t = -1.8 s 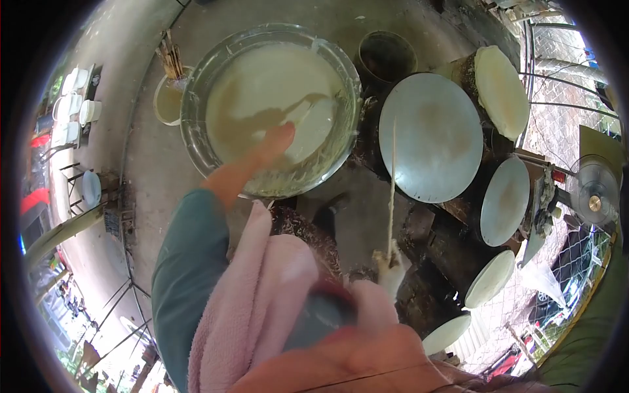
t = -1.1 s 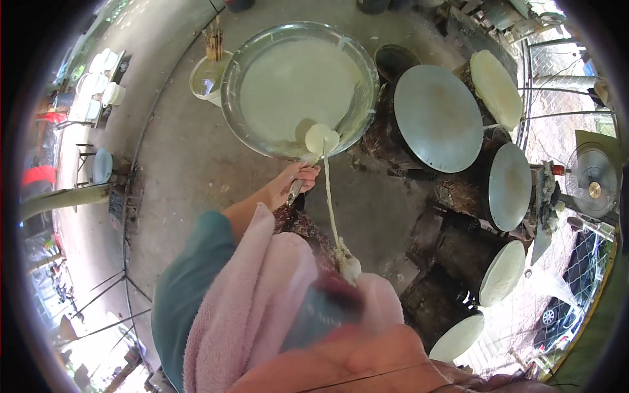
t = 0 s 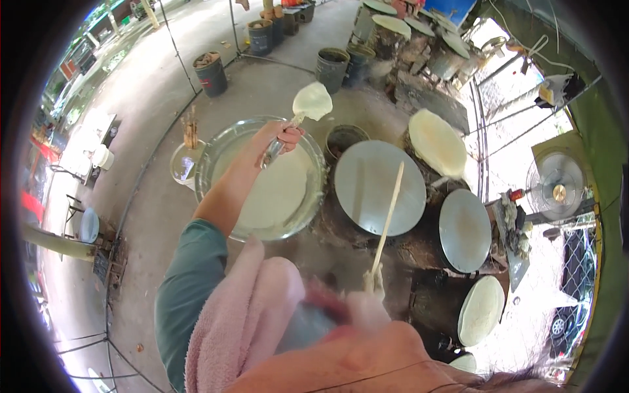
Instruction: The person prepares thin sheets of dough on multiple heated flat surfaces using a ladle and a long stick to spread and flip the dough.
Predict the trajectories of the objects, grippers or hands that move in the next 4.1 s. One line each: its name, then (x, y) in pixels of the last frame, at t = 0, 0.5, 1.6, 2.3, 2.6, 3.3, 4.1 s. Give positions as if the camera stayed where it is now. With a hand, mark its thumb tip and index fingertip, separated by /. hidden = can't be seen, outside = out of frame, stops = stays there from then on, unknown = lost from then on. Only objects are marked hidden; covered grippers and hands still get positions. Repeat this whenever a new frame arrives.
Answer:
metal ladle: (295, 122) (396, 174) (323, 164) (307, 188) (310, 195) (318, 179) (321, 202)
long flat wooden stick: (387, 224) (419, 201) (394, 196) (394, 181) (399, 166) (396, 184) (372, 199)
left hand: (296, 125)/(302, 131) (400, 182)/(398, 188) (320, 188)/(316, 185) (318, 218)/(313, 218) (322, 222)/(321, 224) (319, 199)/(310, 197) (324, 232)/(318, 231)
right hand: (377, 277)/(384, 266) (413, 235)/(421, 228) (398, 224)/(394, 225) (411, 206)/(407, 205) (421, 192)/(417, 189) (418, 195)/(412, 190) (372, 221)/(369, 227)

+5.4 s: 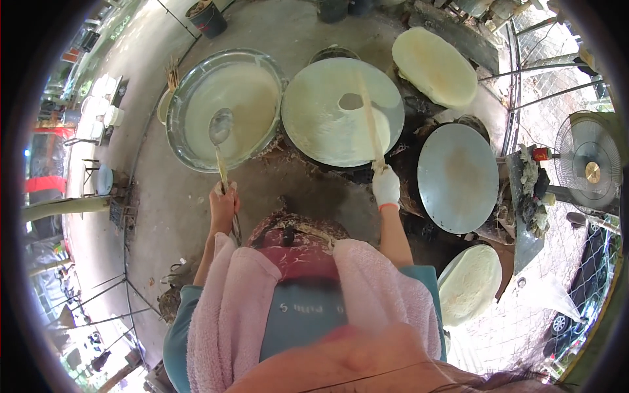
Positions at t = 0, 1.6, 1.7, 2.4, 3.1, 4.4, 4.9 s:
metal ladle: (221, 163) (298, 94) (321, 84) (308, 122) (443, 99) (329, 71) (349, 61)
long flat wooden stick: (372, 128) (366, 143) (359, 140) (328, 142) (456, 247) (536, 83) (468, 116)
thin round dough sheet: (470, 285) (470, 285) (470, 285) (470, 285) (470, 285) (466, 57) (435, 68)
left hand: (234, 183)/(236, 185) (303, 110)/(297, 119) (322, 97)/(314, 104) (315, 128)/(311, 129) (412, 101)/(425, 117) (325, 77)/(338, 87) (344, 74)/(354, 86)
right hand: (380, 168)/(382, 171) (379, 175)/(379, 170) (367, 183)/(368, 176) (315, 171)/(317, 168) (436, 273)/(453, 275) (517, 81)/(518, 82) (465, 104)/(467, 102)

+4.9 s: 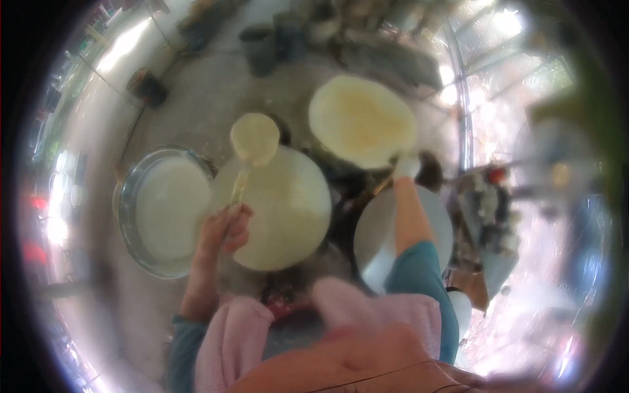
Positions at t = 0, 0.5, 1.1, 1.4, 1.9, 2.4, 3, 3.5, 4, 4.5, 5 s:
metal ladle: (240, 185) (401, 239) (420, 227) (429, 202) (348, 208) (312, 221) (301, 244) (305, 244) (341, 226) (338, 284) (288, 243)
long flat wooden stick: (408, 165) (454, 233) (430, 266) (415, 263) (414, 241) (433, 241) (401, 245) (419, 224) (410, 228) (412, 281) (373, 264)
left hand: (236, 206)/(251, 212) (396, 251)/(394, 262) (401, 237)/(401, 229) (419, 224)/(419, 210) (345, 240)/(344, 240) (309, 252)/(312, 245) (305, 265)/(302, 266) (308, 263)/(301, 264) (328, 244)/(320, 242) (322, 298)/(318, 291) (282, 269)/(281, 266)
right hand: (403, 152)/(405, 148) (430, 261)/(443, 251) (409, 298)/(421, 293) (397, 280)/(399, 275) (405, 281)/(405, 274) (425, 277)/(422, 273) (421, 275)/(417, 269) (435, 261)/(432, 251) (432, 260)/(427, 251) (401, 313)/(398, 308) (363, 274)/(358, 273)

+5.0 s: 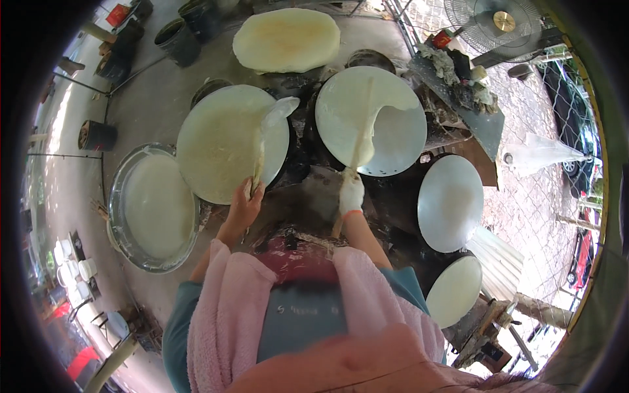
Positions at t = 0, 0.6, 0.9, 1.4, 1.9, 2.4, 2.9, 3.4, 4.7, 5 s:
metal ladle: (259, 159) (277, 165) (286, 172) (283, 176) (297, 165) (331, 151) (370, 129) (359, 145) (188, 218) (192, 250)
long flat wooden stick: (356, 155) (377, 151) (401, 137) (404, 112) (420, 157) (406, 148) (395, 165) (382, 147) (237, 215) (235, 252)
left hand: (263, 185)/(263, 185) (284, 194)/(281, 192) (298, 202)/(295, 200) (295, 207)/(291, 206) (306, 193)/(304, 196) (337, 172)/(334, 180) (378, 136)/(375, 141) (355, 145)/(355, 148) (191, 223)/(192, 224) (195, 246)/(200, 252)
right hand: (350, 168)/(345, 171) (379, 180)/(375, 185) (406, 174)/(402, 177) (418, 136)/(425, 128) (411, 176)/(410, 170) (415, 180)/(410, 178) (396, 206)/(396, 199) (395, 188)/(391, 184) (253, 268)/(263, 251) (264, 285)/(267, 272)

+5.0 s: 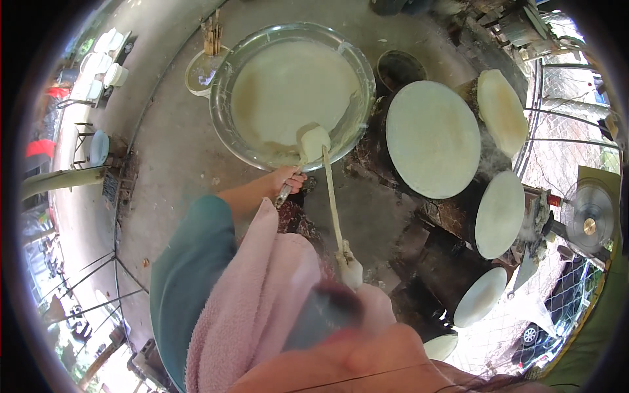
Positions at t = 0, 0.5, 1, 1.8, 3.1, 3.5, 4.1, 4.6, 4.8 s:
metal ladle: (298, 169) (264, 114) (367, 87) (487, 314) (512, 240) (505, 250) (500, 255) (495, 246) (495, 251)
long flat wooden stick: (333, 206) (383, 206) (428, 246) (448, 326) (482, 304) (479, 295) (483, 302) (478, 291) (473, 304)
left hand: (305, 169)/(305, 178) (256, 123)/(269, 139) (354, 115)/(351, 132) (485, 315)/(479, 316) (502, 243)/(498, 236) (496, 257)/(492, 256) (491, 262)/(488, 261) (487, 253)/(485, 247) (487, 254)/(487, 249)
right hand: (341, 256)/(347, 246) (362, 267)/(377, 253) (388, 279)/(400, 275) (422, 330)/(424, 332) (469, 309)/(466, 304) (462, 313)/(461, 309) (464, 320)/(464, 315) stops

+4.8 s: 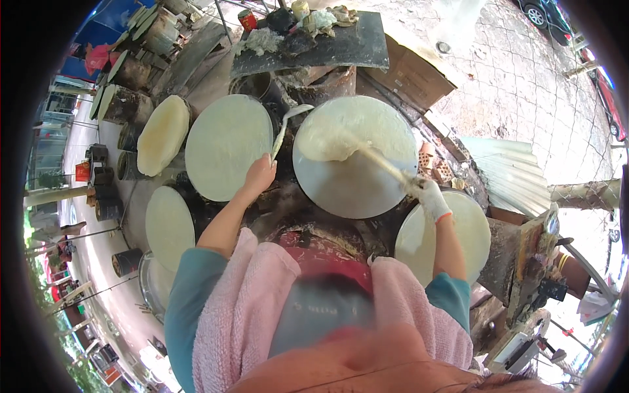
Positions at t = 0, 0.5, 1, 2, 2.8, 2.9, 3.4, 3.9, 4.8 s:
metal ladle: (277, 143) (287, 194) (241, 150) (242, 192) (255, 189) (263, 187) (316, 156) (343, 159) (352, 179)
long flat wooden stick: (381, 162) (356, 193) (316, 158) (370, 177) (388, 178) (381, 202) (388, 191) (355, 188) (451, 274)
left hand: (275, 162)/(268, 162) (269, 212)/(268, 209) (240, 174)/(240, 174) (249, 212)/(250, 215) (259, 211)/(258, 214) (268, 209)/(267, 212) (316, 176)/(309, 180) (339, 170)/(337, 172) (332, 172)/(339, 188)
right hand: (404, 185)/(402, 176) (383, 228)/(381, 217) (307, 183)/(306, 185) (369, 223)/(372, 226) (374, 209)/(386, 201) (362, 233)/(367, 224) (376, 233)/(381, 224) (326, 228)/(330, 222) (413, 289)/(429, 292)

